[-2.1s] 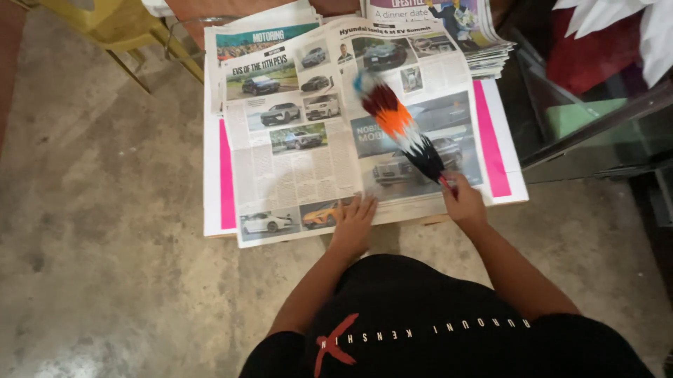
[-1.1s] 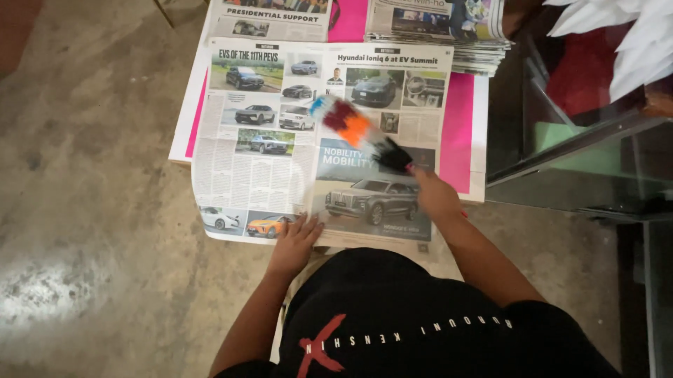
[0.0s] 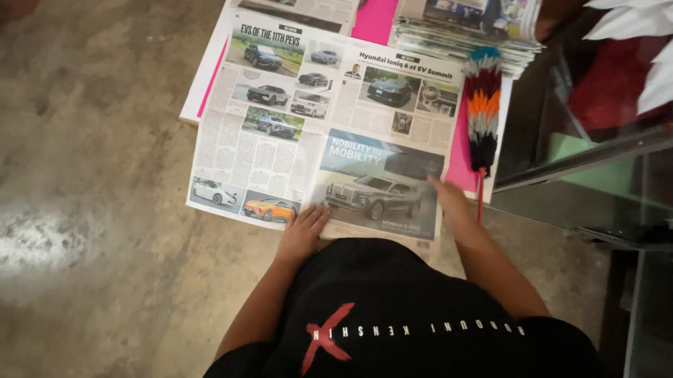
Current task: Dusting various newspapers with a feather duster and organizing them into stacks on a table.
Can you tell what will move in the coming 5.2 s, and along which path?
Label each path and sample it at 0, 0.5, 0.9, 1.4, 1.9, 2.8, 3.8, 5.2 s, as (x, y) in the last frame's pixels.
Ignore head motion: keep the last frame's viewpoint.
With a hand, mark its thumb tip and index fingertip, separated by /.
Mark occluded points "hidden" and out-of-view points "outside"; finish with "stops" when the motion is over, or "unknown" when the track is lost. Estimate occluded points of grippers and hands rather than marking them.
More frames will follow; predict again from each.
multicolored feather duster: (483, 116) (483, 116) (483, 116) (483, 116) (483, 116) (483, 116) hidden (377, 119)
newspaper with car photos and Super Marvel headline: (326, 128) (325, 128) (362, 132) (317, 130) (262, 119) (328, 170) (379, 83) (362, 121)
left hand: (323, 236)/(327, 211) (323, 233)/(328, 207) (352, 229)/(363, 207) (292, 232)/(299, 231) (165, 230)/(176, 214) (250, 268)/(249, 264) (241, 146)/(238, 139) (279, 147)/(279, 118)
right hand: (434, 177)/(429, 185) (419, 126)/(421, 123) (460, 102)/(458, 83) (399, 69)/(401, 25) (388, 129)/(389, 125) (451, 184)/(447, 187) (477, 186)/(475, 182) (381, 212)/(384, 191)

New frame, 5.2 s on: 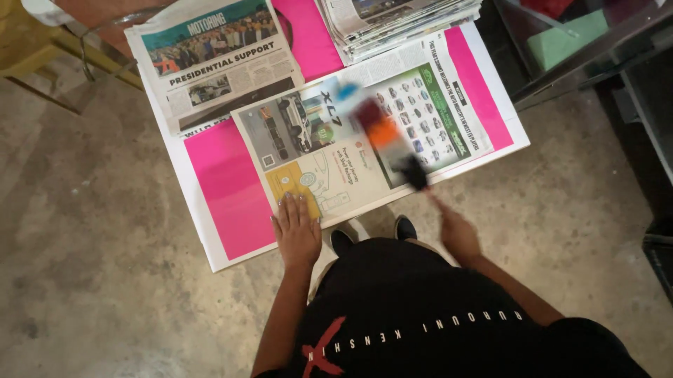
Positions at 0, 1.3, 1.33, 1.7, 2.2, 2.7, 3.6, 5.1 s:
multicolored feather duster: (390, 143) (278, 139) (277, 141) (365, 158) (225, 186) (214, 163) stops
newspaper with car photos and Super Marvel headline: (363, 136) (363, 136) (363, 136) (363, 136) (363, 136) (363, 136) (363, 154) outside
left hand: (317, 221)/(301, 196) (361, 202)/(363, 192) (356, 205)/(357, 195) (348, 241)/(343, 235) (268, 272)/(261, 268) (346, 232)/(332, 202) (367, 224)/(358, 195) (255, 224)/(256, 215)
right hand: (439, 218)/(431, 198) (373, 215)/(364, 194) (376, 214)/(365, 196) (409, 198)/(400, 182) (415, 200)/(402, 182) (466, 177)/(521, 169) (460, 177)/(454, 174) outside

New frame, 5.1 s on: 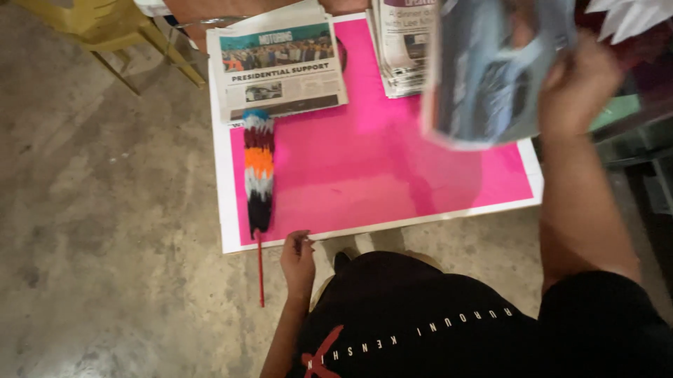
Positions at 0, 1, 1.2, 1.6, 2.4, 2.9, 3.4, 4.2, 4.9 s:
multicolored feather duster: (259, 174) (259, 174) (259, 174) (259, 174) (253, 174) (221, 178) (343, 129) (427, 141) (402, 174)
newspaper with car photos and Super Marvel headline: (496, 68) outside (482, 69) stops
newspaper with Presidential Support headline: (280, 71) (280, 71) (280, 71) (300, 61) (297, 51) (317, 103) (421, 159) (418, 166) (424, 165)
left hand: (303, 241)/(305, 233) (319, 219)/(319, 215) (322, 218)/(320, 214) (286, 243)/(277, 240) (259, 241)/(257, 244) (251, 243)/(247, 245) (329, 222)/(326, 213) (393, 249)/(384, 223) (397, 253)/(395, 231)
right hand: (569, 64)/(568, 42) (418, 41)/(419, 28) (347, 81)/(334, 70) (339, 94)/(331, 80) (330, 83)/(331, 78) (369, 135)/(360, 129) (448, 222)/(443, 206) (476, 233)/(474, 219) (482, 258)/(472, 243)

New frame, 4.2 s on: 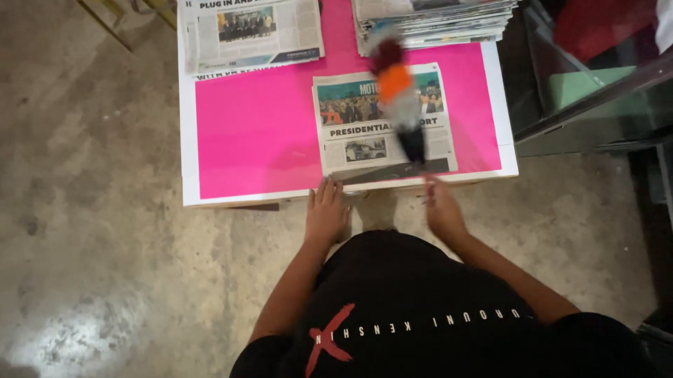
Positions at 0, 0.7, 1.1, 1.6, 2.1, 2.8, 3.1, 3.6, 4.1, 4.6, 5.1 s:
multicolored feather duster: (400, 100) (374, 138) (455, 116) (453, 95) (386, 31) (225, 163) (226, 143) (413, 56) (441, 70) (397, 121) (369, 136)
newspaper with Presidential Support headline: (384, 125) (390, 125) (386, 132) (371, 145) (285, 170) (289, 195) (293, 185) (324, 140) (354, 143) (361, 145) (360, 143)
left hand: (345, 208)/(337, 182) (348, 211)/(347, 189) (346, 212)/(350, 192) (331, 210)/(334, 205) (208, 209)/(205, 204) (284, 236)/(282, 231) (266, 219)/(258, 206) (295, 156)/(293, 140) (300, 154)/(295, 143) (307, 164)/(296, 158) (304, 160)/(299, 159)
right hand: (429, 193)/(428, 178) (435, 219)/(426, 203) (478, 206)/(475, 185) (475, 193)/(481, 172) (424, 147)/(430, 123) (330, 184)/(319, 169) (346, 183)/(334, 164) (442, 171)/(445, 151) (453, 192)/(457, 174) (450, 209)/(445, 185) (438, 213)/(433, 192)

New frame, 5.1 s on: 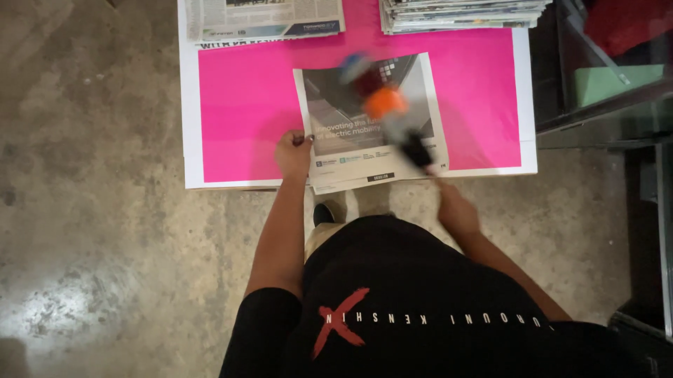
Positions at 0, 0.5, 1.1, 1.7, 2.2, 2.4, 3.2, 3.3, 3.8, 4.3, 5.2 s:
multicolored feather duster: (393, 114) (345, 70) (207, 124) (181, 105) stops
newspaper with Presidential Support headline: (370, 123) (368, 118) (368, 118) (375, 129) (365, 122) outside (398, 67) (399, 72) (391, 84) (388, 52) (357, 26)
left hand: (310, 136)/(304, 136) (369, 154)/(356, 142) (229, 189)/(216, 182) (321, 171)/(309, 159) (307, 139)/(310, 113) (291, 84)/(287, 28) (351, 150)/(318, 115) (344, 147)/(308, 114) (358, 138)/(347, 112) (308, 76)/(309, 66) (376, 105)/(329, 53)
right hand: (445, 199)/(440, 177) (398, 174)/(394, 154) (390, 171)/(388, 141) (429, 164)/(417, 148) (446, 96)/(444, 93) (512, 31)/(523, 18) (467, 133)/(474, 122) (453, 138)/(458, 133) (440, 162)/(445, 153) (442, 163)/(439, 140) (387, 92)/(369, 72)

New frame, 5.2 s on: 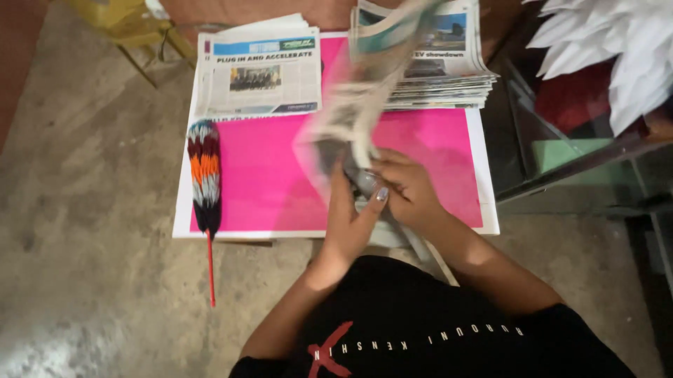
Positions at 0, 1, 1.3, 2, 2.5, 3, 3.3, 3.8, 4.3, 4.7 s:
multicolored feather duster: (206, 180) (206, 180) (206, 180) (206, 180) (234, 181) (243, 232) (322, 198) (260, 161) (222, 145) (375, 149)
newspaper with Presidential Support headline: (360, 131) (329, 148) (341, 132) (380, 139) (359, 153) stops
left hand: (377, 192)/(338, 152) (304, 177)/(316, 175) (242, 171)/(260, 167) (250, 203)/(202, 200) (256, 265)/(247, 259) (256, 305)/(252, 303) (291, 266)/(290, 258) (247, 234)/(244, 225) (237, 216)/(235, 214) (335, 238)/(335, 231)
right hand: (386, 179)/(371, 164) (341, 189)/(304, 156) (388, 124)/(381, 71) (490, 109)/(502, 71) (424, 168)/(437, 151) (387, 224)/(383, 200) (385, 229)/(382, 206) (377, 237)/(374, 212) (376, 242)/(372, 216) (351, 222)/(347, 219)

